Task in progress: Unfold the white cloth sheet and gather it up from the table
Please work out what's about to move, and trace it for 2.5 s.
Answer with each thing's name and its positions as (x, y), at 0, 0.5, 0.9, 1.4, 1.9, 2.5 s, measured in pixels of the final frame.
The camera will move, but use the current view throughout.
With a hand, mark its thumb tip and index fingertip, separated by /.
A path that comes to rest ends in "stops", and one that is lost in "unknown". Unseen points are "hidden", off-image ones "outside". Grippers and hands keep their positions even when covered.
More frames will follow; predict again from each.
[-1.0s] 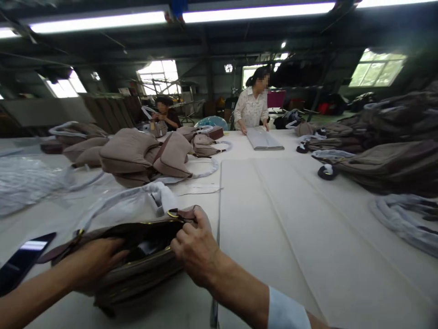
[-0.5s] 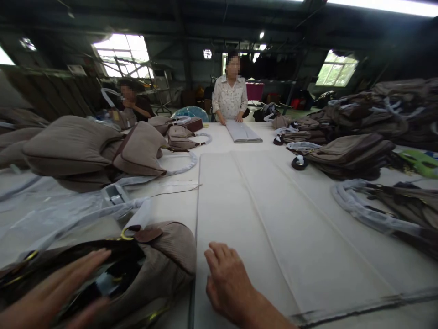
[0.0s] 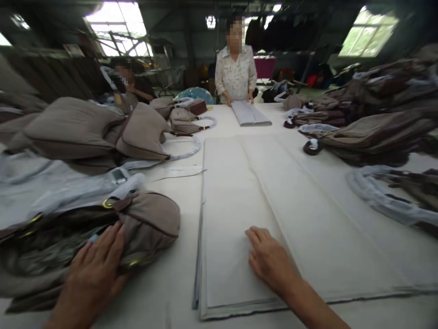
open taupe handbag with gold zipper: (104, 249) (95, 243) stops
white cloth sheet: (291, 210) (268, 203) (259, 202) (258, 195) stops
right hand: (254, 253)/(245, 236) (238, 257)/(240, 263) (239, 256)/(242, 262) (222, 238)/(215, 240) (235, 238)/(237, 244) (226, 237)/(212, 242)

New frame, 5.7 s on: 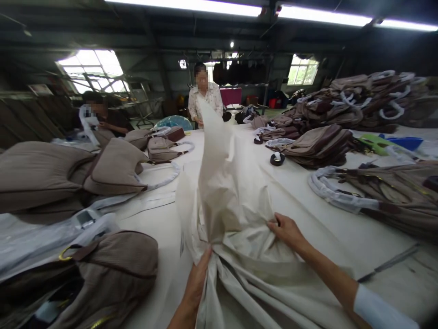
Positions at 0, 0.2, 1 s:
left hand: (210, 243)/(214, 242) (181, 250)/(184, 248) (231, 246)/(237, 243)
right hand: (268, 223)/(270, 227) (292, 225)/(293, 225) (231, 251)/(229, 257)

